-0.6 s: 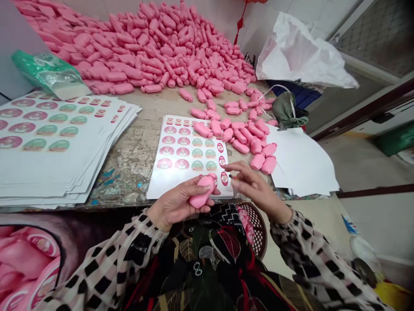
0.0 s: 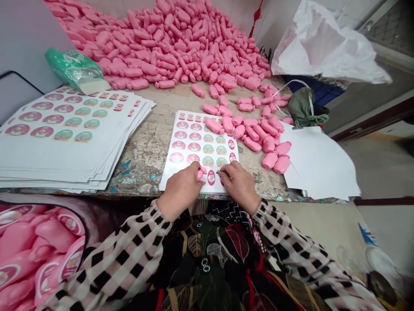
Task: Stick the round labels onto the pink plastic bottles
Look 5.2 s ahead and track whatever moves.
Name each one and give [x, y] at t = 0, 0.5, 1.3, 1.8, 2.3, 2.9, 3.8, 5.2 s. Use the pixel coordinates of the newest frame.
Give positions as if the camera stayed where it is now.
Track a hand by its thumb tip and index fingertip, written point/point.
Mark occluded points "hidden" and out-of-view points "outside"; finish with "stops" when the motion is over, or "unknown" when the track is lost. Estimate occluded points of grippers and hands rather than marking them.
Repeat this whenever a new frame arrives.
pink plastic bottle: [200, 174] [201, 174] [204, 174] [205, 175] [205, 173] [193, 165] [207, 179] [215, 182]
oval pink label: [211, 177] [211, 177] [211, 177] [210, 177] [210, 177] [220, 175] [207, 182] [215, 187]
left hand: [201, 182]/[199, 172] [203, 183]/[202, 170] [204, 184]/[206, 167] [205, 186]/[206, 167] [205, 185]/[206, 169] [206, 169]/[203, 160] [201, 157]/[219, 165] [210, 162]/[228, 168]
right hand: [222, 172]/[222, 173] [220, 174]/[220, 176] [220, 177]/[220, 180] [215, 175]/[220, 179] [215, 175]/[219, 180] [227, 175]/[230, 177] [214, 182]/[218, 185] [218, 180]/[220, 181]

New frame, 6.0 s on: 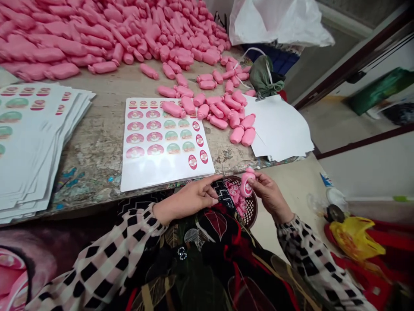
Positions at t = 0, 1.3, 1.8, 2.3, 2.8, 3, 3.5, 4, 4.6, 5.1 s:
pink plastic bottle: [248, 136] [249, 133] [183, 175] [202, 172] [201, 176] [201, 176] [201, 175] [201, 174] [202, 177] [203, 178]
small thin metal blade: hidden [257, 128] [209, 149] [210, 150] [210, 152] [210, 154] [209, 151] [206, 148] [211, 155] [211, 162]
left hand: [219, 202]/[225, 178] [212, 189]/[219, 176] [193, 163]/[193, 161] [201, 179]/[207, 161] [200, 183]/[208, 166] [200, 184]/[209, 166] [201, 186]/[211, 166] stops
right hand: [248, 182]/[247, 176] [247, 133]/[255, 126] [211, 156]/[207, 153] [212, 150]/[212, 151] [211, 152]/[211, 153] [212, 153]/[211, 155] [209, 151]/[210, 153] [207, 149]/[208, 150] [212, 156]/[213, 157] [213, 161]/[213, 162]

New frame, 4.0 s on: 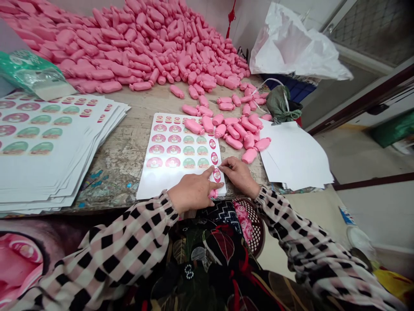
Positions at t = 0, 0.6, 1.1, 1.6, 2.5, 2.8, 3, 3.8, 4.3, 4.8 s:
pink plastic bottle: [213, 193] [213, 195] [214, 197] [214, 197] [198, 177] [197, 179] [197, 180] [198, 182] [209, 188] [254, 213]
oval pink label: [217, 175] [217, 175] [217, 175] [217, 176] [232, 164] [201, 180] [199, 181] [200, 188] [211, 187] [256, 215]
small thin metal blade: [221, 167] [225, 174] [224, 181] hidden hidden hidden hidden hidden hidden hidden
left hand: [212, 205]/[223, 186] [212, 204]/[224, 187] [212, 202]/[225, 188] [211, 205]/[224, 186] [211, 172]/[216, 169] [189, 154]/[211, 164] [188, 155]/[211, 164] [210, 171]/[214, 167] [224, 197]/[218, 172] [236, 232]/[239, 201]
right hand: [221, 167]/[222, 168] [225, 175]/[226, 177] [226, 180]/[226, 182] [221, 173]/[225, 176] [235, 167]/[239, 169] [208, 179]/[213, 183] [206, 180]/[211, 184] [207, 182]/[211, 185] [218, 183]/[219, 182] [254, 209]/[254, 206]

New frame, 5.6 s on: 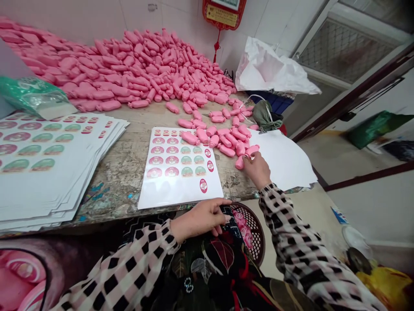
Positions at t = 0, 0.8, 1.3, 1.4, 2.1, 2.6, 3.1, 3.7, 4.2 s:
pink plastic bottle: [241, 162] [185, 187] [196, 198] [196, 200] [196, 205] [196, 205] [197, 207] [195, 206] [189, 186]
left hand: [232, 219]/[232, 204] [200, 180]/[199, 177] [198, 207]/[205, 191] [196, 210]/[206, 192] [194, 214]/[207, 198] [195, 214]/[208, 198] [198, 210]/[211, 195] [198, 212]/[210, 194] [182, 166]/[198, 171]
right hand: [245, 157]/[250, 158] [214, 177]/[210, 177] [213, 180]/[212, 181] [212, 180]/[212, 181] [212, 183]/[210, 184] [209, 184]/[212, 186] [209, 183]/[212, 187] [215, 177]/[219, 180] [204, 183]/[208, 185]

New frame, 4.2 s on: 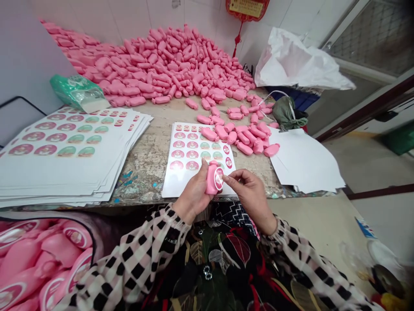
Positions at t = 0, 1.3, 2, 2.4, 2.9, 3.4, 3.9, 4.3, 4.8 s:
pink plastic bottle: [213, 178] [216, 179] [216, 180] [222, 185] [242, 195] hidden hidden hidden hidden
pink plastic bottle: [245, 149] [245, 149] [245, 149] [245, 149] [245, 149] [245, 149] [244, 145] [239, 151] [222, 152]
oval pink label: [219, 179] [217, 179] [218, 186] [225, 183] [244, 198] hidden hidden hidden hidden
small thin metal blade: hidden hidden hidden [240, 179] hidden hidden hidden hidden [235, 146]
left hand: [205, 159]/[219, 165] [208, 162]/[222, 167] [224, 172]/[225, 169] [235, 194]/[230, 174] [245, 219]/[245, 190] [230, 181]/[231, 174] [224, 179]/[223, 174] [229, 162]/[226, 158] [226, 158]/[226, 155]
right hand: [226, 177]/[229, 180] [225, 179]/[227, 182] [226, 181]/[228, 184] [240, 179]/[241, 178] [249, 189]/[247, 183] [261, 225]/[263, 221] [248, 150]/[248, 145] [242, 153]/[240, 151] [236, 147]/[234, 149]

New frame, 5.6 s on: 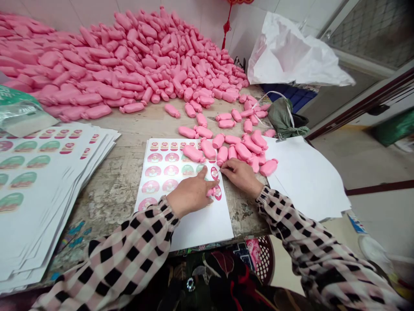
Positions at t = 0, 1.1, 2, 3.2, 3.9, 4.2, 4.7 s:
pink plastic bottle: [211, 192] [211, 193] [213, 192] [214, 193] [206, 198] [211, 203] [216, 205]
oval pink label: [214, 173] [214, 173] [214, 173] [214, 172] [213, 196] [214, 202] [216, 201]
left hand: [210, 201]/[218, 183] [211, 201]/[219, 183] [212, 202]/[222, 183] [214, 202]/[223, 184] [196, 167]/[219, 176] [198, 170]/[223, 179] [204, 174]/[227, 179]
right hand: [223, 170]/[221, 171] [220, 168]/[220, 169] [220, 171]/[222, 172] [217, 169]/[224, 172] [222, 198]/[226, 200] [223, 204]/[228, 205] [225, 203]/[228, 206]

